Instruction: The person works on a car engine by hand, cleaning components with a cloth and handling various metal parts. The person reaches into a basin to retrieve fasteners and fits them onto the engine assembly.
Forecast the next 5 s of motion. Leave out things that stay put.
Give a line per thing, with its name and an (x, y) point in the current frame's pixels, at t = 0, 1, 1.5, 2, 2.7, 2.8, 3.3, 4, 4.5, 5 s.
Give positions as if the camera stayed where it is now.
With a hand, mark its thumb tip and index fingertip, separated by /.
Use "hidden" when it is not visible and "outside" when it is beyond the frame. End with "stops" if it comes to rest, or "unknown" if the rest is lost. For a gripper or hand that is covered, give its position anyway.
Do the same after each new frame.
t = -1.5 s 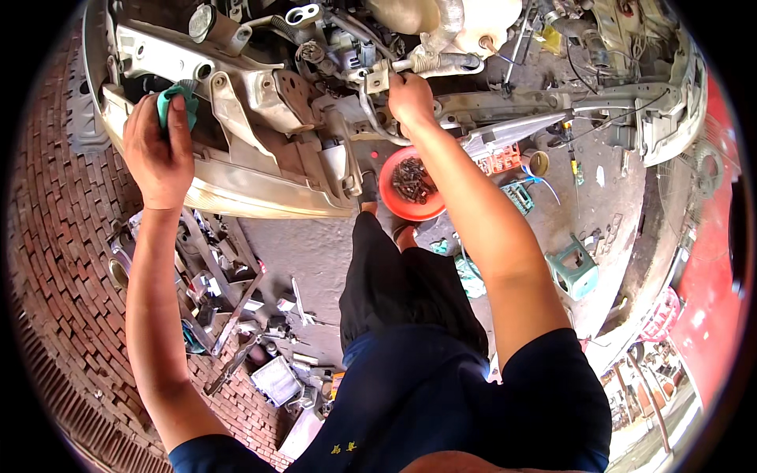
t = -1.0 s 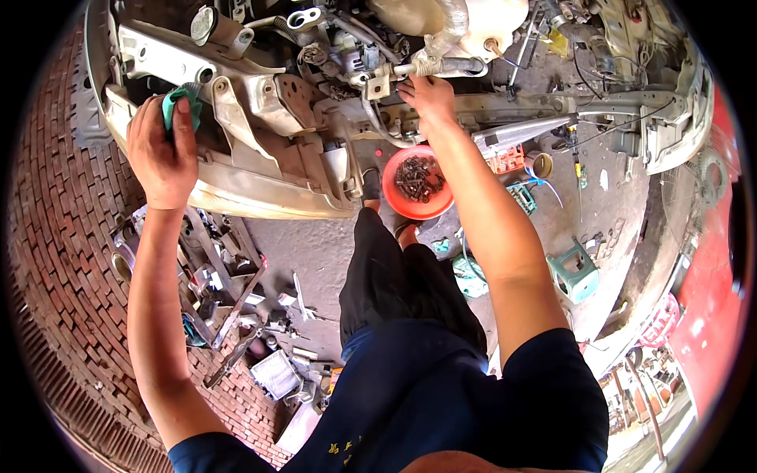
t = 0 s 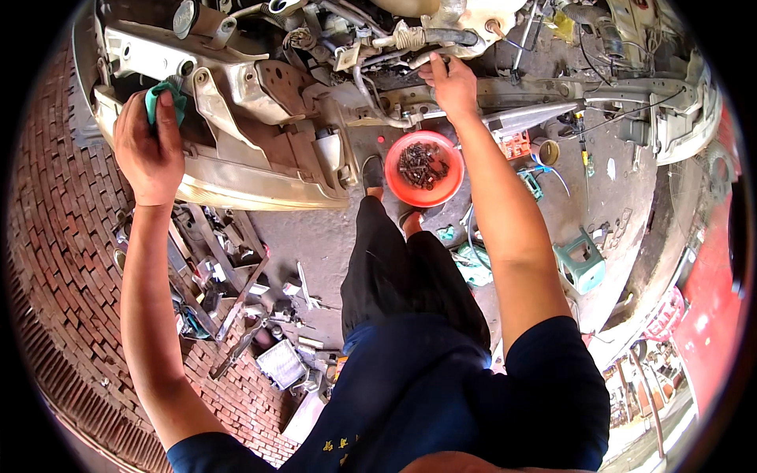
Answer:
green cleaning cloth: (164, 102) (165, 103) (161, 111) (166, 103) (168, 101) (168, 102) (166, 103) (425, 153) hidden hidden
metal wrench: (423, 67) (407, 73) (418, 66) (414, 73) hidden hidden hidden hidden hidden hidden
left hand: (165, 94)/(161, 100) (162, 95)/(159, 98) (160, 102)/(156, 101) (166, 93)/(161, 96) (166, 94)/(161, 96) (166, 95)/(162, 97) (163, 97)/(161, 94) (405, 130)/(405, 111) (391, 75)/(405, 71) (393, 81)/(401, 72)
right hand: (432, 55)/(428, 66) (400, 53)/(413, 60) (440, 52)/(432, 59) (422, 64)/(423, 66) (390, 65)/(401, 66) (391, 63)/(403, 68) (404, 64)/(436, 62) (392, 62)/(421, 69) (397, 77)/(409, 80) (397, 76)/(407, 71)

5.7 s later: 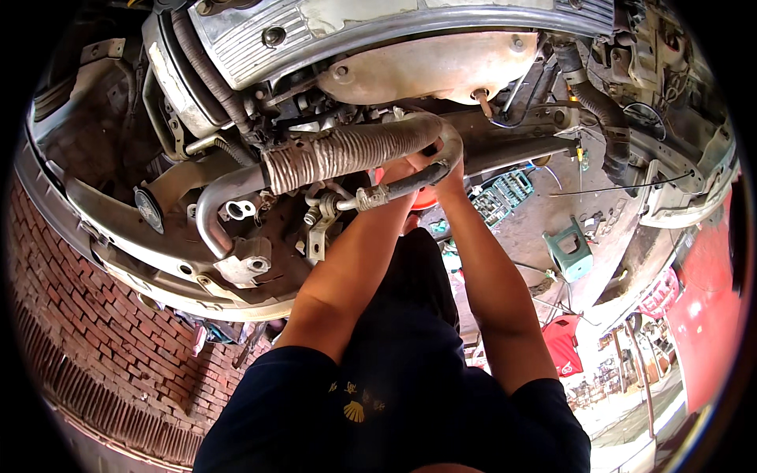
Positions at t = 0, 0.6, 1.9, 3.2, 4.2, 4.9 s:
green cleaning cloth: hidden (410, 124) hidden hidden hidden (364, 151)
left hand: (397, 114)/(414, 114) (391, 117)/(398, 112) (362, 134)/(374, 132) (385, 127)/(394, 124) (379, 129)/(394, 121) (374, 144)/(384, 135)
right hand: (402, 144)/(421, 117) (401, 134)/(415, 119) (358, 157)/(377, 147) (368, 158)/(383, 143) (391, 160)/(397, 148) (358, 165)/(372, 142)

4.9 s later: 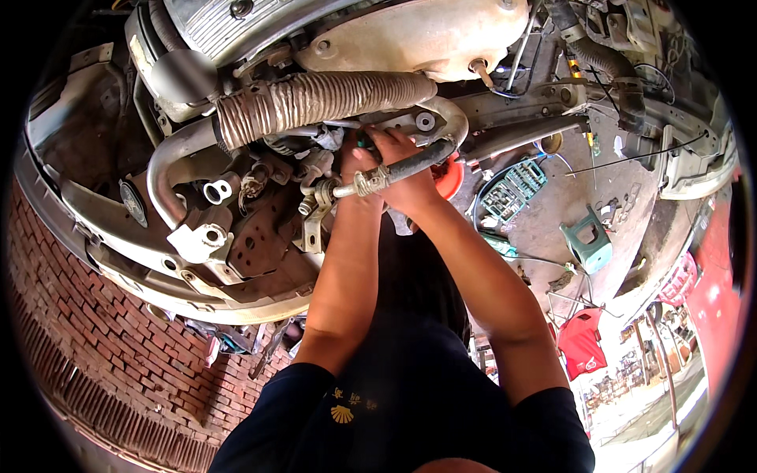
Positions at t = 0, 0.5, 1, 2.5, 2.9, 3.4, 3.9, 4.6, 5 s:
green cleaning cloth: (364, 142) hidden hidden hidden hidden (411, 208) (399, 250) (429, 155) (436, 154)
left hand: (374, 132)/(384, 124) (366, 134)/(374, 123) (365, 133)/(371, 121) (388, 114)/(383, 116) (378, 115)/(379, 109) (392, 189)/(391, 168) (394, 240)/(379, 210) (423, 140)/(400, 136) (426, 142)/(403, 137)
right hand: (356, 153)/(370, 129) (344, 157)/(361, 136) (346, 156)/(362, 133) (385, 136)/(385, 113) (390, 132)/(391, 114) (385, 119)/(395, 111) (389, 94)/(388, 95) (391, 107)/(382, 103) (394, 100)/(386, 95)

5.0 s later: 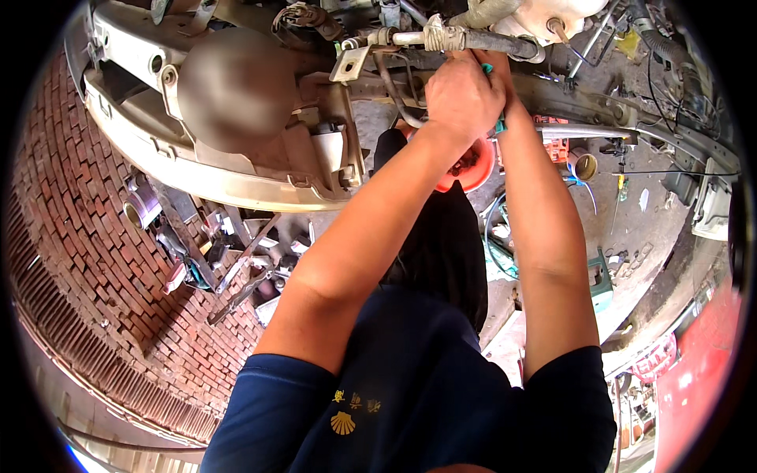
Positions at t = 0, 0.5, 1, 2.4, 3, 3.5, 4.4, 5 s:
green cleaning cloth: (492, 92) (186, 202) (170, 169) (272, 254) (136, 117) (147, 122) (145, 126) (120, 146)
metal wrench: hidden (446, 56) (436, 53) (440, 73) (469, 131) (456, 98) (470, 70) (452, 49)
left hand: (485, 74)/(461, 67) (168, 198)/(145, 167) (142, 158)/(136, 126) (256, 227)/(256, 183) (120, 96)/(126, 79) (125, 100)/(133, 83) (125, 105)/(133, 86) (105, 126)/(115, 107)
right hand: (455, 40)/(448, 36) (455, 43)/(452, 51) (447, 36)/(444, 47) (441, 56)/(449, 62) (475, 152)/(476, 135) (454, 112)/(452, 114) (450, 54)/(436, 49) (432, 35)/(433, 34)

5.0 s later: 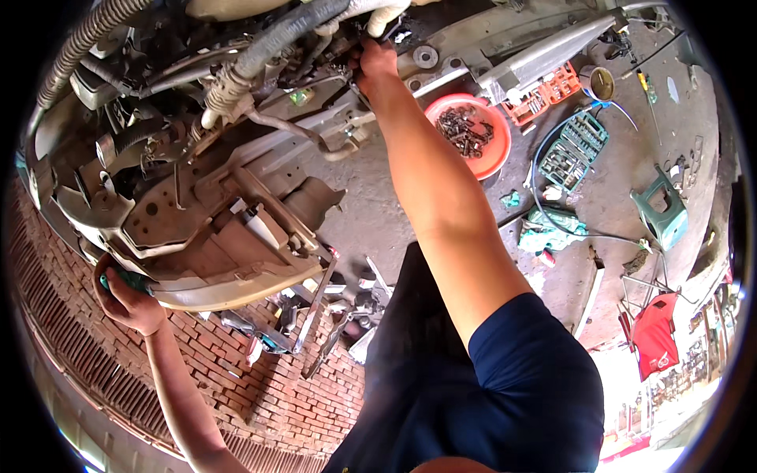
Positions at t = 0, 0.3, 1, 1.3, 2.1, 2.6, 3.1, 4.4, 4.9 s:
green cleaning cloth: (125, 280) (134, 273) (133, 277) (135, 291) (330, 248) (231, 318) (317, 412) (234, 329) (161, 325)
metal wrench: (390, 35) hidden hidden hidden hidden outside outside (347, 210) (365, 217)
thin grey hose with metal pipe and bracket: (239, 77) (239, 77) (239, 77) (276, 96) (202, 15) (26, 201) hidden (103, 92) (142, 107)
left hand: (107, 273)/(109, 254) (112, 267)/(115, 249) (122, 262)/(115, 254) (136, 279)/(120, 274) (278, 189)/(306, 163) (200, 297)/(222, 278) (338, 429)/(297, 406) (210, 295)/(235, 282) (147, 312)/(147, 286)
right hand: (361, 33)/(363, 31) (395, 48)/(394, 53) (242, 129)/(210, 88) (306, 207)/(294, 96) unknown

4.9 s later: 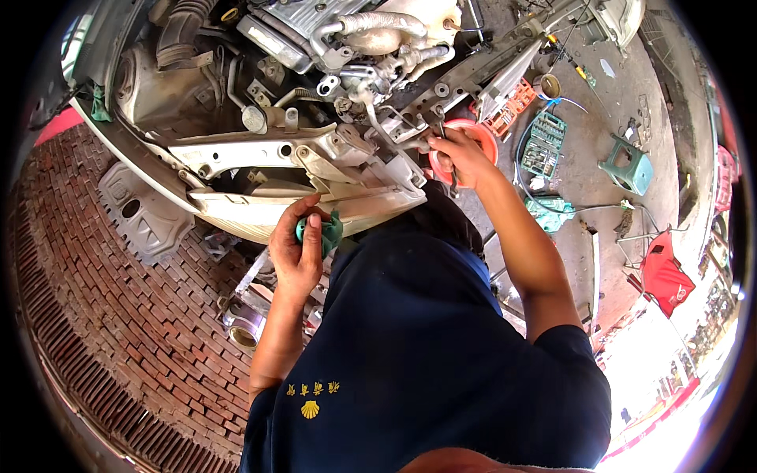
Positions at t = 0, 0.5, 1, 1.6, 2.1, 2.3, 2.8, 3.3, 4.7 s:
green cleaning cloth: (323, 232) (276, 173) (281, 82) (289, 61) (333, 164) (409, 151) (414, 180) (353, 117) (310, 91)
metal wrench: (448, 160) (455, 172) (461, 164) (461, 157) (417, 184) (419, 193) (424, 211) (360, 160) (307, 167)
thin grey hose with metal pipe and bracket: (396, 69) (411, 82) (439, 89) stops
thick ribbed hose with metal elbow: (373, 21) (373, 21) (367, 29) (379, 17) (353, 22) (353, 22) (401, 19) (410, 26) (415, 16)
left hand: (316, 215)/(317, 197) (270, 149)/(270, 130) (319, 47)/(300, 36) (321, 23)/(320, 22) (269, 167)/(325, 121) (352, 194)/(357, 142) (326, 37)/(322, 27) (332, 49)/(325, 45) (356, 15)/(348, 21)
right hand: (431, 140)/(428, 140) (439, 147)/(434, 149) (449, 137)/(448, 142) (453, 121)/(454, 124) (388, 206)/(394, 149) (407, 162)/(413, 136) (446, 155)/(408, 157) (366, 123)/(354, 106) (331, 75)/(307, 86)

